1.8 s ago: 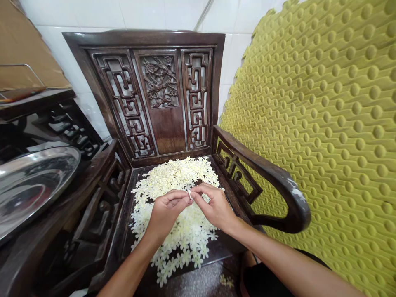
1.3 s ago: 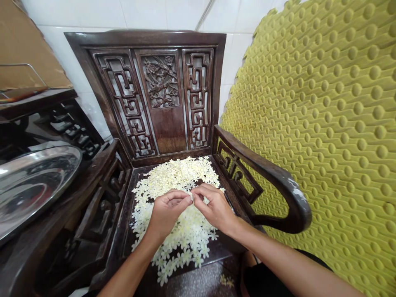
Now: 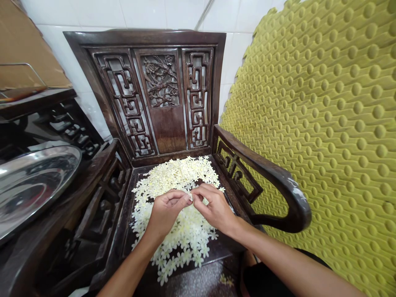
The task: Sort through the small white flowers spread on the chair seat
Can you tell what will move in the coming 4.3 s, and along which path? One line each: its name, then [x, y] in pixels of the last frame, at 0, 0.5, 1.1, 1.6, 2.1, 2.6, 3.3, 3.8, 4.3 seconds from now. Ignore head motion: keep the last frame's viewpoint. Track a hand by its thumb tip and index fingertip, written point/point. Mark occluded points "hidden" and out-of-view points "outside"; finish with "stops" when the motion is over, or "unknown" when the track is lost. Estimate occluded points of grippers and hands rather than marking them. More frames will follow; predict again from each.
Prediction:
small white flower cluster: [191, 197] [189, 198] [187, 195] [197, 187] [188, 192] [189, 194] [192, 198] stops
left hand: [189, 197]/[190, 199] [187, 199]/[188, 203] [185, 195]/[185, 198] [181, 197]/[179, 195] [189, 195]/[190, 193] [191, 197]/[193, 196] [192, 200]/[191, 198] [191, 198]/[191, 198] [190, 198]/[191, 200]
right hand: [194, 196]/[191, 200] [193, 198]/[189, 200] [190, 200]/[189, 197] [203, 184]/[201, 188] [194, 195]/[191, 198] [193, 196]/[193, 198] [197, 197]/[195, 201] stops

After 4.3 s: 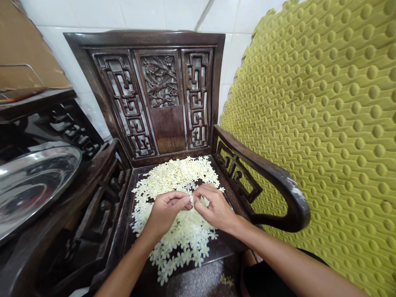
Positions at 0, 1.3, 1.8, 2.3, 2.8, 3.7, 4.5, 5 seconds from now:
left hand: [190, 198]/[191, 200] [184, 194]/[183, 195] [189, 196]/[190, 197] [188, 195]/[190, 199] stops

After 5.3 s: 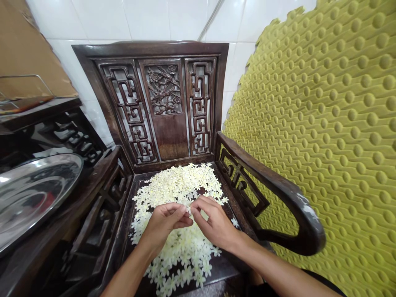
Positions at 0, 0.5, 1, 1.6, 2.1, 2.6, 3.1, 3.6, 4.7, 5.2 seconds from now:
small white flower cluster: [189, 210] [188, 209] [196, 205] hidden hidden hidden hidden hidden hidden hidden
small white flower cluster: hidden hidden hidden hidden hidden [194, 182] [202, 182] [203, 180] [201, 198] [189, 193]
left hand: [186, 207]/[189, 214] [187, 207]/[188, 213] [179, 203]/[178, 211] [167, 215]/[170, 214] [172, 222]/[174, 219] [172, 217]/[173, 213] [178, 212]/[179, 206] [178, 212]/[179, 208] [182, 213]/[183, 206] [180, 199]/[182, 200]
right hand: [194, 209]/[192, 216] [187, 214]/[190, 218] [202, 205]/[203, 212] [201, 195]/[197, 184] [192, 190]/[188, 185] [193, 183]/[191, 183] [201, 184]/[199, 183] [202, 180]/[198, 179] [206, 200]/[204, 202] [192, 197]/[189, 196]

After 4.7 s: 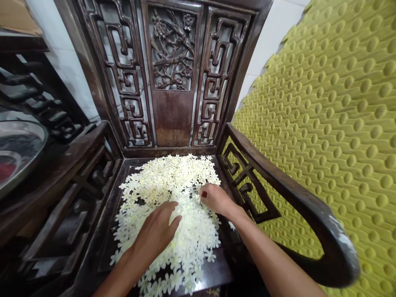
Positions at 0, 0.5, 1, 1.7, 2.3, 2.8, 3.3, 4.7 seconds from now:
small white flower cluster: [199, 196] [188, 192] [176, 200] [175, 197] [175, 202] [175, 198] [175, 195] hidden
left hand: [177, 214]/[179, 204] [178, 200]/[180, 200] [176, 198]/[175, 205] [173, 195]/[176, 201] [172, 198]/[172, 203] [174, 197]/[175, 203] [173, 195]/[175, 204] [186, 207]/[185, 210]
right hand: [206, 199]/[202, 201] [191, 197]/[189, 195] [175, 204]/[178, 201] [176, 197]/[183, 209] [171, 205]/[179, 212] [173, 201]/[180, 215] [176, 198]/[180, 210] [177, 194]/[182, 207]

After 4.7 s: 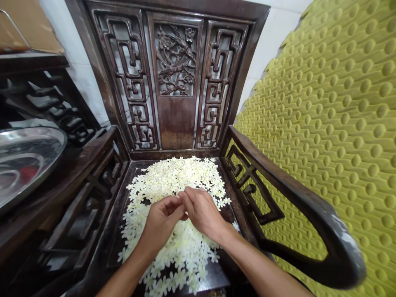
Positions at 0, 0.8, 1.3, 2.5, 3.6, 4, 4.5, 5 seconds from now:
left hand: [189, 205]/[188, 208] [175, 203]/[180, 207] [181, 199]/[185, 196] [183, 199]/[190, 197] [181, 197]/[183, 196] [180, 199]/[180, 213] [177, 201]/[179, 217] [178, 198]/[181, 212]
right hand: [181, 193]/[186, 206] [179, 193]/[178, 206] [180, 192]/[185, 208] [181, 191]/[186, 208] [180, 191]/[181, 202] [180, 193]/[186, 206] [178, 195]/[180, 210] [181, 191]/[185, 205]

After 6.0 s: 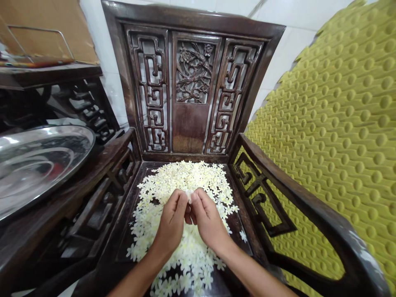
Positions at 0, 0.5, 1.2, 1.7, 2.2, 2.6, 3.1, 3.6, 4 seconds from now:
left hand: [186, 193]/[187, 209] [183, 193]/[182, 211] [192, 198]/[191, 202] [185, 193]/[183, 208] [187, 193]/[187, 209] [192, 198]/[193, 206] [193, 195]/[192, 198] [198, 200]/[198, 206] [193, 197]/[192, 204]
right hand: [192, 195]/[192, 210] [187, 200]/[191, 214] [193, 198]/[194, 211] [187, 202]/[189, 216] [190, 196]/[191, 212] [197, 188]/[196, 205] [191, 194]/[192, 198] [196, 191]/[199, 206] [198, 190]/[197, 203]

